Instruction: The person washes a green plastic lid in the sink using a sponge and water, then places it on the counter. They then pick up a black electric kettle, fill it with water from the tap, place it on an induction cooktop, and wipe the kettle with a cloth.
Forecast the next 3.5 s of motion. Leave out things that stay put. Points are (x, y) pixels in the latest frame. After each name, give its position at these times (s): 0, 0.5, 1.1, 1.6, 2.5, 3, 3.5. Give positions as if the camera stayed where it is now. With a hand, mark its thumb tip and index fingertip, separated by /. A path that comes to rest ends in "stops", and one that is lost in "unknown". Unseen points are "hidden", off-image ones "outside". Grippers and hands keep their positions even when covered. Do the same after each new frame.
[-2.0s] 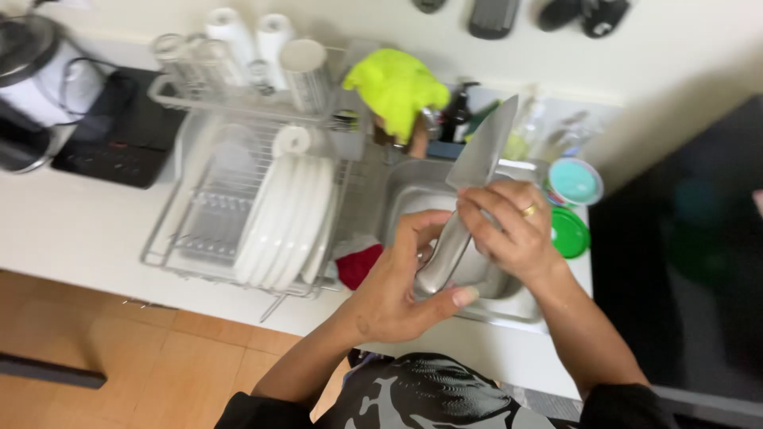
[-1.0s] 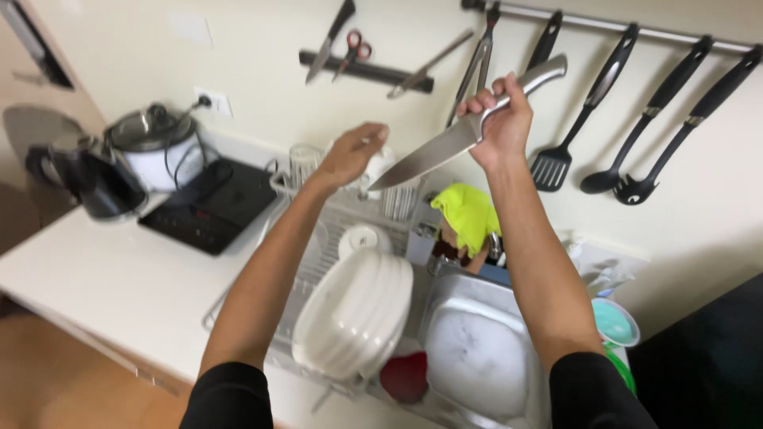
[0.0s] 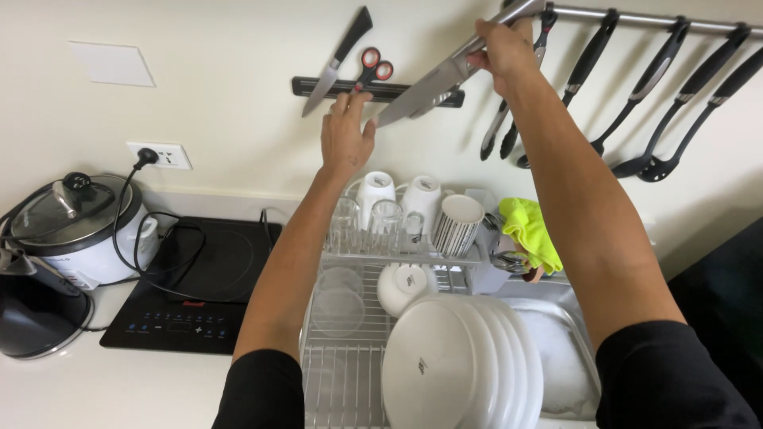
large steel chef's knife: (451, 69) (428, 71) (429, 65) (430, 64) (407, 116) hidden hidden
left hand: (373, 122)/(369, 97) (353, 147)/(350, 126) (363, 144)/(356, 120) (370, 150)/(359, 116) (483, 175)/(488, 173) (623, 254)/(632, 249) (623, 354)/(619, 347)
right hand: (479, 24)/(493, 23) (458, 24)/(470, 27) (453, 18)/(484, 12) (455, 17)/(474, 18) (492, 193)/(491, 189) (610, 260)/(608, 259) (623, 355)/(619, 355)

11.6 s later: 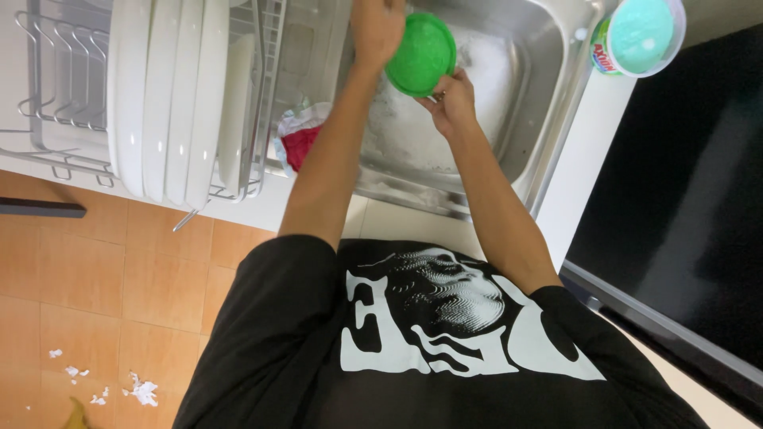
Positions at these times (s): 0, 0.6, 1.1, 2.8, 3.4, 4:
round green plastic lid: (421, 55) (446, 80) (489, 106) (464, 120) (443, 102) (463, 115)
right hand: (435, 86)/(441, 65) (456, 78)/(461, 72) (505, 109)/(503, 111) (483, 115)/(479, 122) (456, 113)/(458, 110) (476, 126)/(479, 110)

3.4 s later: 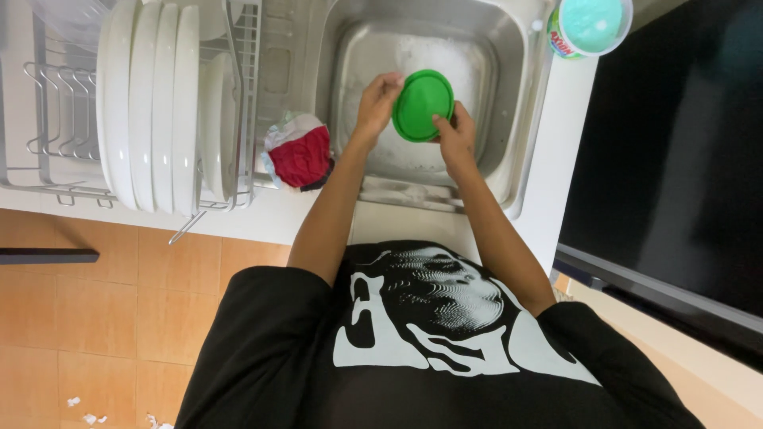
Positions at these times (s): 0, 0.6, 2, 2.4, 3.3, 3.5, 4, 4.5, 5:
round green plastic lid: (423, 105) (438, 108) (418, 132) (417, 138) (428, 152) (447, 128) (439, 113) (422, 136) (411, 150)
left hand: (399, 80)/(400, 76) (397, 106)/(410, 110) (395, 110)/(432, 91) (395, 110)/(435, 78) (407, 130)/(440, 87) (432, 122)/(441, 101) (377, 132)/(373, 135) (394, 151)/(386, 152) (395, 149)/(389, 140)
right hand: (436, 113)/(437, 109) (452, 117)/(452, 101) (429, 170)/(417, 151) (408, 187)/(419, 139) (447, 150)/(455, 126) (464, 136)/(475, 129) (456, 117)/(472, 121) (438, 137)/(454, 143) (429, 152)/(445, 151)

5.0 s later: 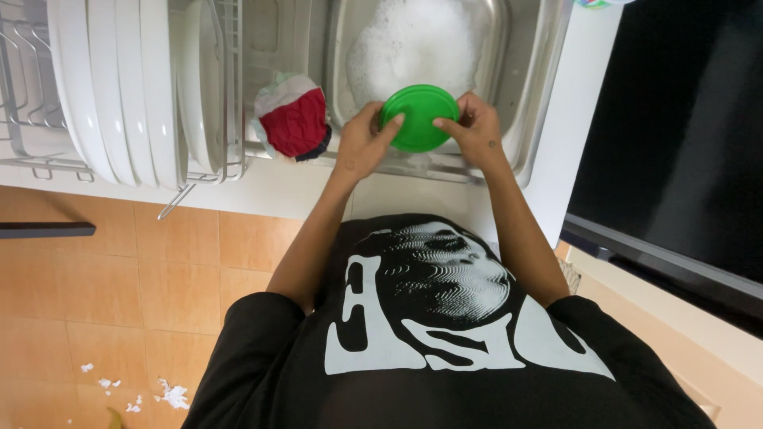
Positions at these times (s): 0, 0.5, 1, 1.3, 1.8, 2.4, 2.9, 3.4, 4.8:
round green plastic lid: (418, 118) (459, 80) (459, 81) (442, 71) (462, 48) (443, 58) (451, 54) (456, 63) (418, 80)
left hand: (401, 117)/(394, 108) (386, 114)/(382, 107) (402, 112)/(399, 123) (381, 84)/(380, 79) (384, 82)/(394, 90) (378, 83)/(382, 77) (379, 82)/(387, 80) (381, 84)/(389, 82) (395, 83)/(400, 77)
right hand: (437, 120)/(454, 119) (471, 85)/(489, 85) (453, 83)/(473, 83) (460, 65)/(478, 67) (475, 39)/(492, 46) (457, 51)/(478, 57) (467, 46)/(485, 54) (472, 57)/(492, 68) (439, 77)/(455, 88)

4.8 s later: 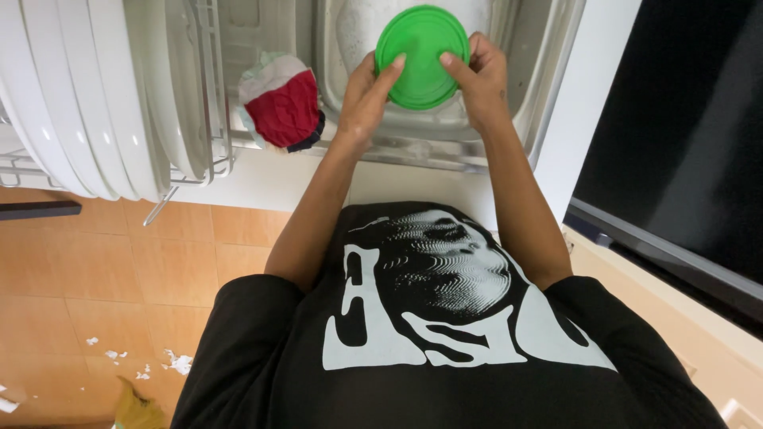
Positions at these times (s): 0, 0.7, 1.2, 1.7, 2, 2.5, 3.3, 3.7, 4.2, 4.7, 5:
round green plastic lid: (422, 57) (418, 52) (475, 28) (460, 94) (458, 93) (573, 52) outside outside outside outside outside
left hand: (396, 62)/(401, 53) (387, 62)/(382, 50) (380, 62)/(392, 58) (422, 90)/(436, 81) (418, 97)/(433, 83) (531, 71)/(525, 22) outside outside outside outside (475, 95)/(469, 70)
right hand: (445, 53)/(462, 66) (439, 53)/(459, 65) (500, 27)/(513, 43) (452, 138)/(455, 137) (464, 144)/(466, 136) (603, 75)/(613, 59) outside outside outside outside (492, 69)/(496, 52)

